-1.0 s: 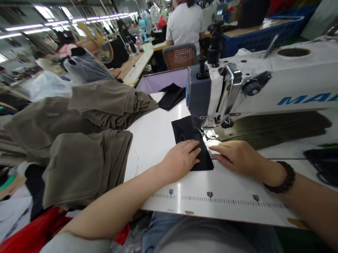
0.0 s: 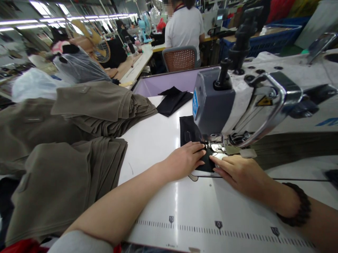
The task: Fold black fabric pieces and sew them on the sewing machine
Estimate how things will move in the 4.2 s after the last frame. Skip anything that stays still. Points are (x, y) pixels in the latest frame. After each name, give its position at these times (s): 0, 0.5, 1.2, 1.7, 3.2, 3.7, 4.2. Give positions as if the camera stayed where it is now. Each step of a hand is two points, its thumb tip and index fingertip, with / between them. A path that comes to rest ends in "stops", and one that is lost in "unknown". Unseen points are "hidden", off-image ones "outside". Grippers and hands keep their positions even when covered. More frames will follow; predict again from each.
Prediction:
folded black fabric piece: (194, 139) (195, 140) (191, 130) (190, 126) (174, 161) stops
left hand: (205, 162)/(206, 153) (205, 164)/(206, 159) (204, 154)/(206, 151) (204, 152)/(205, 148) (211, 176)/(205, 155) stops

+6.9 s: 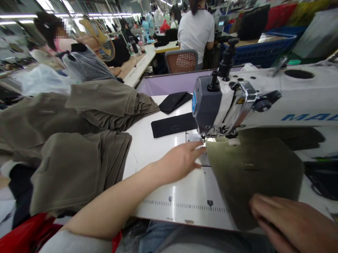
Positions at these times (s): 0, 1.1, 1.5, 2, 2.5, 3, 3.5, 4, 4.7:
black and olive fabric piece: (255, 176) (201, 174) (201, 174) (200, 173) (199, 173) (201, 175) (199, 173) (199, 174) (201, 176)
left hand: (200, 163)/(207, 148) (170, 172)/(177, 169) (170, 172)/(175, 166) (169, 173)/(173, 166) (169, 171)/(174, 166) (170, 172)/(174, 167) (169, 172)/(172, 163) stops
right hand: (263, 225)/(257, 222) (231, 179)/(236, 173) (230, 177)/(234, 180) (228, 176)/(232, 179) (228, 175)/(231, 177) (227, 178)/(230, 175) (230, 176)/(230, 174) (230, 176)/(230, 175) (227, 180)/(232, 179)

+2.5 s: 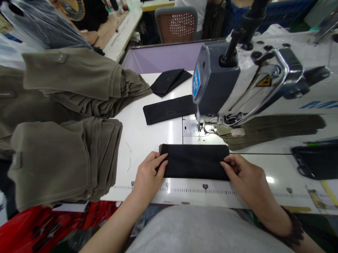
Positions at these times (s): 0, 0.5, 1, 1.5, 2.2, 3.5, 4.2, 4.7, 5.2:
black and olive fabric piece: (195, 161) (197, 162) (195, 161) (195, 161) (197, 164) (193, 161) (192, 160) (187, 134) (189, 126)
left hand: (165, 160)/(169, 155) (165, 160)/(170, 155) (164, 161)/(167, 152) (166, 160)/(168, 153) (165, 161)/(168, 152) (191, 167)/(186, 151) (190, 173)/(182, 145) (184, 125)/(185, 114) (200, 144)/(198, 126)
right hand: (224, 162)/(225, 163) (222, 164)/(225, 160) (225, 163)/(225, 160) (225, 163)/(224, 161) (222, 166)/(226, 164) (199, 171)/(195, 155) (198, 175)/(196, 154) (204, 156)/(197, 151) (208, 151)/(202, 143)

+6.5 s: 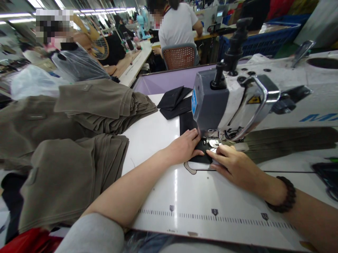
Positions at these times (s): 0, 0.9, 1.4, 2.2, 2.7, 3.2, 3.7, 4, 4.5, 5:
black and olive fabric piece: (194, 136) (190, 128) (189, 125) (175, 155) (178, 152) (176, 143) (174, 135) (174, 135) (172, 138) (191, 145)
left hand: (205, 154)/(202, 138) (203, 155)/(204, 153) (202, 148)/(203, 147) (208, 172)/(202, 168) (205, 173)/(203, 172) (203, 159)/(204, 156) (202, 147)/(202, 147) (198, 149)/(203, 146) (163, 137)/(162, 113) (202, 168)/(202, 152)
right hand: (213, 164)/(207, 153) (212, 162)/(207, 152) (212, 161)/(207, 151) (214, 168)/(208, 161) (213, 175)/(211, 171) (212, 164)/(209, 156) (212, 164)/(209, 157) (213, 163)/(209, 157) (227, 158)/(227, 159) (225, 163)/(221, 158)

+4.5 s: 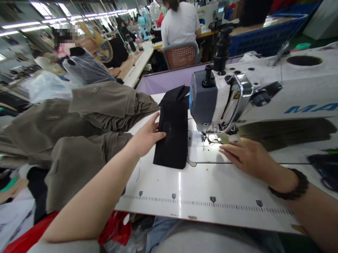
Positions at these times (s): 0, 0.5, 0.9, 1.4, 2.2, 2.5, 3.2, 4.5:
black and olive fabric piece: (173, 134) (191, 140) (193, 135) (192, 132) (192, 134) (192, 134) (189, 123) (175, 147)
left hand: (165, 133)/(163, 111) (201, 161)/(201, 147) (203, 156)/(203, 143) (202, 153)/(203, 142) (203, 158)/(204, 157) (203, 157)/(204, 155) (201, 145)/(203, 141) (204, 158)/(202, 152)
right hand: (224, 151)/(225, 153) (222, 156)/(219, 152) (213, 162)/(208, 156) (212, 160)/(208, 153) (213, 165)/(209, 160) (212, 164)/(208, 157) (209, 159)/(206, 150) (211, 160)/(207, 149)

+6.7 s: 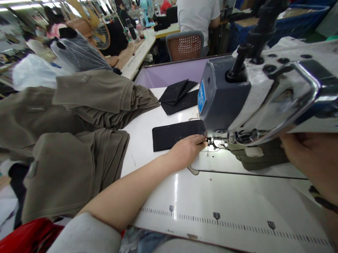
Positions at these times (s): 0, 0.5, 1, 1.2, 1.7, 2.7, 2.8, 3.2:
black and olive fabric piece: (178, 135) (178, 134) (172, 117) stops
black and olive fabric piece: (261, 151) (273, 171) (289, 201) (282, 230) (205, 201) (205, 190) stops
left hand: (205, 148)/(208, 145) (203, 148)/(207, 145) (198, 161)/(205, 147) outside/(244, 234) (167, 193)/(168, 196) (170, 182)/(177, 176) stops

